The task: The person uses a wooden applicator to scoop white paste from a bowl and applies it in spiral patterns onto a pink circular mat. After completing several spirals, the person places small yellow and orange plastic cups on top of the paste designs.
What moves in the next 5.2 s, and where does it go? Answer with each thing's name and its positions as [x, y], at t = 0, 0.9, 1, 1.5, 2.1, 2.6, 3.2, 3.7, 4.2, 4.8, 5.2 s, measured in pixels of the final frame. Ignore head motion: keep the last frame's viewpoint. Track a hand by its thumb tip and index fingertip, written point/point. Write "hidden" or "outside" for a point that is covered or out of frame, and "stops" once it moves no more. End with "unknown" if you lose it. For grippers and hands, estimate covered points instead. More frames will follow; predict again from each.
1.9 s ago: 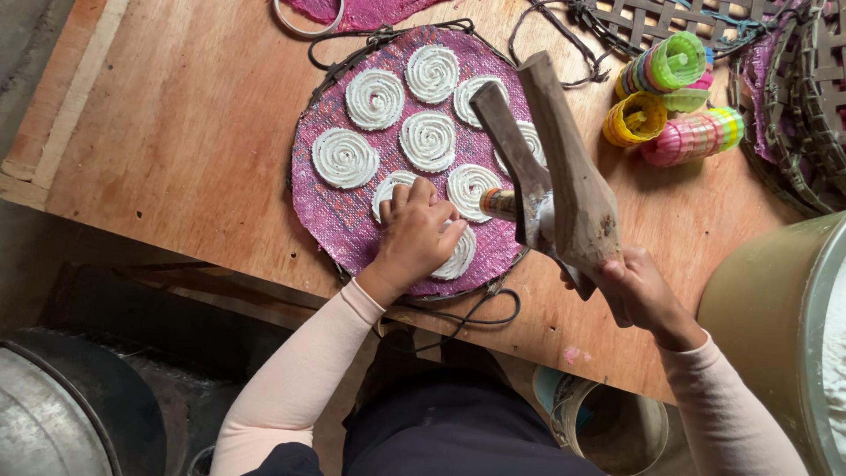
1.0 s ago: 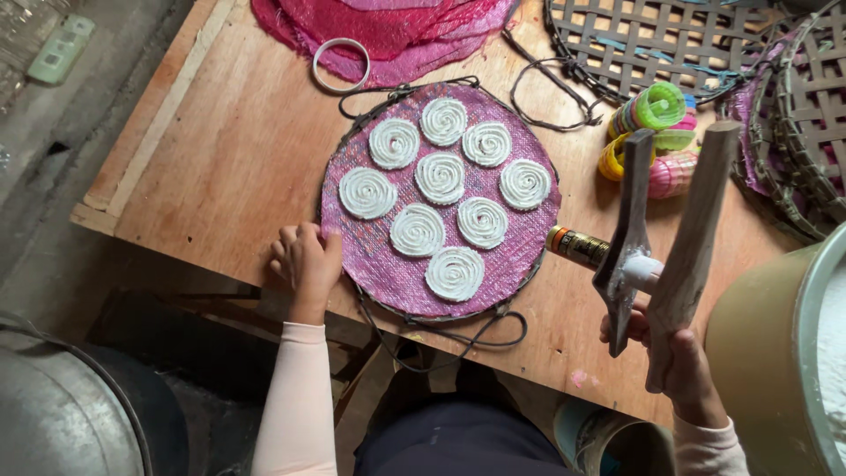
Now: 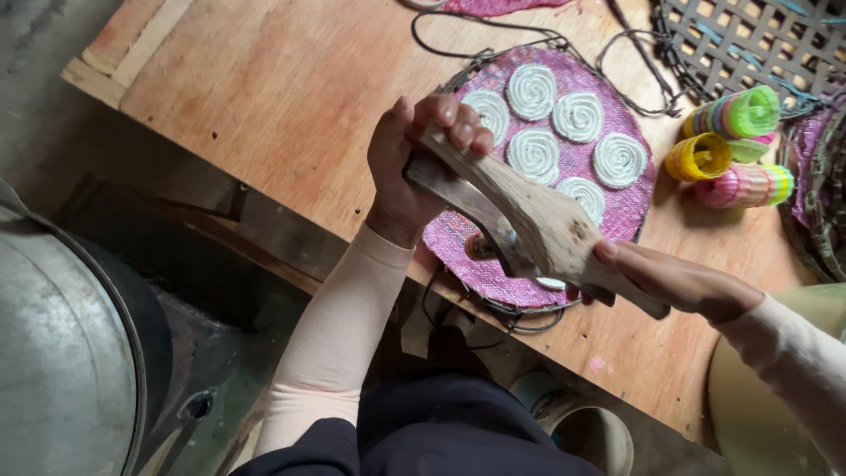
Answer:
wooden paste press: [522, 222] [509, 227] [508, 225] [508, 224] [506, 224] [504, 251] [482, 209] [461, 225] [468, 232] [462, 228] [482, 218]
left hand: [402, 93]/[441, 131] [371, 116]/[398, 152] [365, 106]/[394, 149] [362, 100]/[391, 149] [355, 96]/[383, 152] [359, 134]/[382, 174] [317, 73]/[349, 138] [426, 216]/[433, 201] [428, 250]/[431, 250] [421, 238]/[427, 234] [440, 259]/[435, 253]
right hand: [604, 244]/[576, 287] [590, 248]/[592, 287] [595, 248]/[588, 273] [594, 255]/[587, 267] [591, 258]/[586, 261] [581, 280]/[591, 301] [552, 248]/[578, 251] [538, 265]/[532, 251] [535, 271]/[526, 266] [531, 273]/[519, 274] [542, 264]/[526, 278]

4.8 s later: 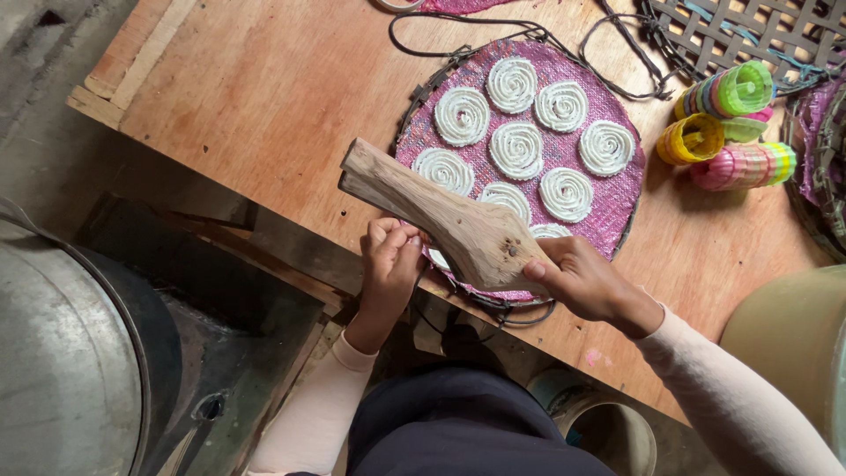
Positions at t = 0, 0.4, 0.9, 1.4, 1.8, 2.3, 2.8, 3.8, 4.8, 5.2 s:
wooden paste press: [456, 225] [477, 213] [512, 190] [735, 227] [434, 227] [267, 77] [280, 74] [276, 76] [270, 79] [266, 72]
yellow plastic cup: [698, 138] [698, 138] [698, 138] [698, 138] [698, 138] [675, 151] [633, 208] [566, 57] [429, 108] [493, 258]
orange-red plastic cup: hidden hidden hidden hidden hidden hidden hidden [546, 73] [553, 56] [553, 56]
left hand: [416, 237]/[423, 233] [436, 257]/[432, 251] [438, 268]/[436, 267] [397, 205]/[383, 206] [504, 221]/[491, 185] [319, 78]/[309, 86] [327, 85]/[313, 90] [321, 77]/[314, 72] [314, 80]/[307, 75] [312, 73]/[311, 78]
right hand: [526, 266]/[517, 267] [538, 256]/[526, 271] [577, 246]/[561, 277] [738, 305]/[665, 298] [554, 288]/[539, 268] [691, 156]/[704, 161] [655, 201]/[655, 199] [580, 49]/[584, 52] [438, 97]/[435, 88] [500, 239]/[492, 231]

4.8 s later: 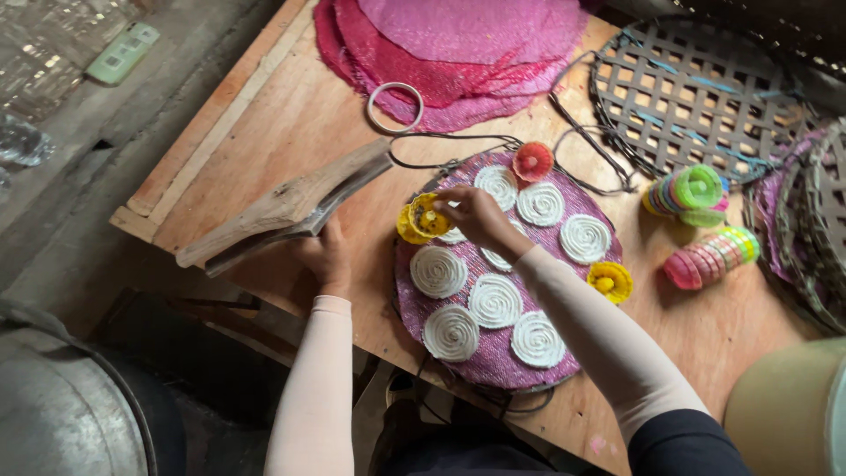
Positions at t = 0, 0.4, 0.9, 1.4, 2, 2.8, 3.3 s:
wooden paste press: [291, 212] [287, 204] [280, 216] [295, 194] [307, 190] [333, 179] [333, 179]
yellow plastic cup: [430, 214] [503, 352] [496, 358] stops
woven bamboo tray: [826, 225] [826, 225] [826, 225] outside outside outside [661, 48]
left hand: [328, 206]/[322, 201] [326, 199]/[324, 202] [323, 209]/[324, 212] [330, 205]/[318, 198] [337, 204]/[291, 198] [546, 167]/[519, 137] [496, 133]/[504, 117]
right hand: [437, 208]/[434, 199] [506, 336]/[498, 328] [593, 275]/[583, 253] outside outside [591, 128]/[597, 92] outside

